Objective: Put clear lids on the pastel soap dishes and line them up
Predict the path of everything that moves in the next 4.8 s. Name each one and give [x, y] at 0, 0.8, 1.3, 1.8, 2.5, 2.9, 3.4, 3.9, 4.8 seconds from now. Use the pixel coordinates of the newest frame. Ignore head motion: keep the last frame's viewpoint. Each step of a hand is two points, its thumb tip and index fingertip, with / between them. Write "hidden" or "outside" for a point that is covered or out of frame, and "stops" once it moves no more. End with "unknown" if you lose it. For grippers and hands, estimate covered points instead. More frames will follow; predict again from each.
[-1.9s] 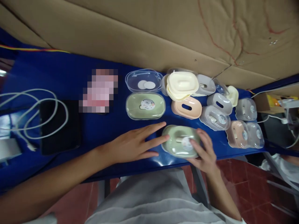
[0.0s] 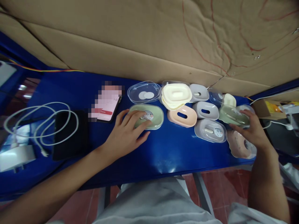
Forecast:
green soap dish with clear lid: [146, 117] [132, 114] stops
peach soap dish: [182, 116] [166, 123] [160, 132] [166, 133] [174, 143] [172, 130] [165, 132] [169, 126] [165, 128]
cream soap dish tray: [177, 94] [177, 94] [173, 110] [170, 153] hidden hidden hidden hidden hidden
left hand: [147, 130]/[150, 122] [151, 144]/[160, 138] [154, 146]/[156, 141] [157, 149]/[161, 143] [160, 153]/[165, 150] [154, 145]/[162, 141] [153, 143]/[156, 143] [157, 143]/[162, 138] [159, 142]/[161, 140]
right hand: [229, 124]/[238, 112] [171, 133]/[163, 124] [183, 124]/[179, 119] [172, 167]/[169, 164] [182, 156]/[176, 149] [179, 143]/[176, 132] [175, 143]/[168, 134] [178, 137]/[173, 128] [175, 138]/[168, 128]

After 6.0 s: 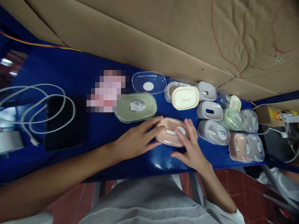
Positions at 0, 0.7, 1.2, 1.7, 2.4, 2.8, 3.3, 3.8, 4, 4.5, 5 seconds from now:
peach soap dish: [171, 132] [170, 133] [165, 118] stops
clear lid with sticker: [172, 131] [171, 132] [166, 117] stops
cream soap dish tray: [185, 97] [185, 97] [185, 99] [184, 146] [168, 147] [167, 147] [167, 147] [163, 136] hidden hidden hidden
pale grey soap dish: hidden hidden [170, 94] [170, 94] [173, 95] [174, 95] [182, 98] [171, 151] [169, 145] stops
clear lid with sticker: hidden hidden [180, 85] [180, 85] [180, 85] [180, 85] [180, 85] [180, 85] [180, 85] [180, 85] [179, 97]
left hand: [159, 140]/[166, 128] [158, 143]/[168, 131] [155, 142]/[166, 126] [161, 153]/[173, 154] [156, 160]/[153, 156] [155, 160]/[153, 156] [155, 159]/[153, 155] [156, 159]/[162, 162] [154, 153]/[157, 153] [151, 161]/[154, 156] [152, 159]/[154, 156]
right hand: [172, 148]/[177, 126] [170, 149]/[171, 137] [183, 111]/[180, 104] [194, 136]/[187, 136] [166, 98]/[160, 92] [171, 97]/[167, 93] [186, 110]/[185, 104] [177, 164]/[174, 159] [171, 161]/[166, 156] [171, 166]/[164, 157] [182, 109]/[177, 89]

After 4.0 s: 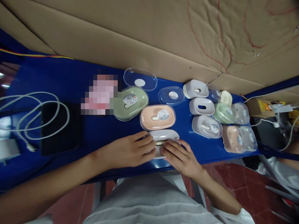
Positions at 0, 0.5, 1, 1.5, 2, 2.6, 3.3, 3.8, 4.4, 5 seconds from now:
clear lid with sticker: [171, 96] [171, 96] [171, 95] [178, 135] [161, 139] stops
left hand: [149, 151]/[153, 151] [147, 159]/[150, 154] [149, 157]/[150, 153] [151, 157]/[161, 159] [149, 152]/[158, 151] [151, 150]/[153, 149] [152, 150]/[150, 150] [151, 149]/[149, 151] [151, 148]/[151, 150] [152, 149]/[151, 147]
right hand: [166, 157]/[161, 153] [167, 162]/[159, 154] [176, 107]/[169, 88] [184, 156]/[185, 122] [164, 159]/[160, 141] [165, 150]/[157, 145] [164, 155]/[157, 147] [165, 151]/[156, 150] [163, 153]/[155, 148] [164, 154]/[159, 145]

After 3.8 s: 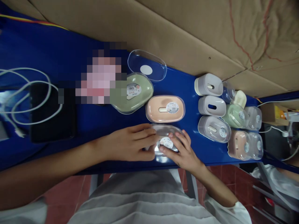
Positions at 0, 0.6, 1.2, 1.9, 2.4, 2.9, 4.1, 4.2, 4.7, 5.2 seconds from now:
pale grey soap dish: [165, 140] [166, 140] [165, 139] [205, 117] [182, 82] stops
clear lid with sticker: [166, 140] [166, 140] [165, 138] [207, 115] [183, 80] stops
pale grey soap dish: [212, 106] [212, 106] [212, 106] [209, 104] [207, 103] [206, 104] [161, 143] [160, 143] [159, 144] [170, 141]
cream soap dish tray: [240, 99] [240, 99] [240, 99] [240, 99] [240, 99] [240, 99] [249, 98] [257, 95] [172, 150] hidden
left hand: [152, 148]/[150, 149] [152, 146]/[152, 148] [154, 148]/[153, 145] [147, 126]/[151, 122] [139, 110]/[143, 111] [170, 120]/[180, 115] [154, 163]/[160, 158] [153, 162]/[159, 158] [144, 165]/[151, 163] [159, 157]/[164, 154]
right hand: [166, 149]/[157, 148] [163, 151]/[157, 147] [165, 152]/[161, 144] [202, 133]/[218, 117] [197, 99]/[203, 89] [210, 109]/[209, 103] [254, 96]/[257, 104] [261, 100]/[263, 104] [186, 154]/[185, 152] [179, 158]/[172, 153]

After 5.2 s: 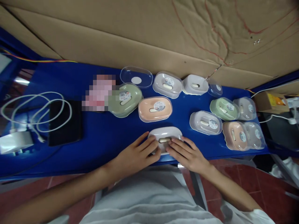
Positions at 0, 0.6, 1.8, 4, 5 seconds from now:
pale grey soap dish: [165, 140] [163, 133] [161, 135] hidden [220, 91]
clear lid with sticker: [215, 90] [215, 89] [162, 134] hidden [221, 90]
clear lid with sticker: [136, 77] [136, 77] [136, 77] [137, 79] [134, 131]
pale grey soap dish: [195, 85] [195, 85] [195, 85] [195, 85] [198, 92]
left hand: [153, 153]/[158, 150] [153, 144]/[155, 143] [151, 143]/[158, 128] [147, 89]/[144, 86] [120, 140]/[110, 124]
right hand: [174, 153]/[165, 149] [207, 94]/[215, 81] [157, 152]/[157, 131] unknown

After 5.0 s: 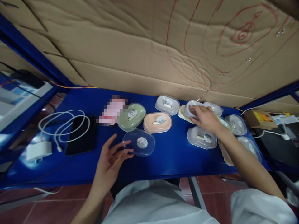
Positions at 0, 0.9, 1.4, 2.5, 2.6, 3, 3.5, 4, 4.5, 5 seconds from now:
clear lid with sticker: [139, 143] [131, 151] [123, 149] [122, 144] [122, 144] [122, 144] [126, 142] [155, 149] [156, 150] [158, 151]
pale grey soap dish: [193, 110] [171, 145] [171, 145] [155, 152] [154, 154] [150, 156] [156, 153] stops
cream soap dish tray: [183, 113] [187, 112] [136, 161] [135, 160] [137, 160] hidden hidden hidden hidden hidden
left hand: [127, 150]/[120, 136] [124, 166]/[128, 154] [118, 164]/[112, 154] [133, 173]/[127, 159] [139, 173]/[132, 158] [139, 174]/[141, 163] [125, 155]/[129, 142] [156, 164]/[156, 145] [153, 165]/[158, 148] [158, 160]/[158, 146]
right hand: [190, 120]/[188, 112] [188, 121]/[188, 119] [143, 177]/[137, 171] [149, 167]/[144, 161] [149, 168]/[143, 162] [155, 170]/[146, 164] [162, 166]/[158, 153] [165, 162]/[164, 146] [166, 162]/[164, 148] [164, 160]/[165, 146]

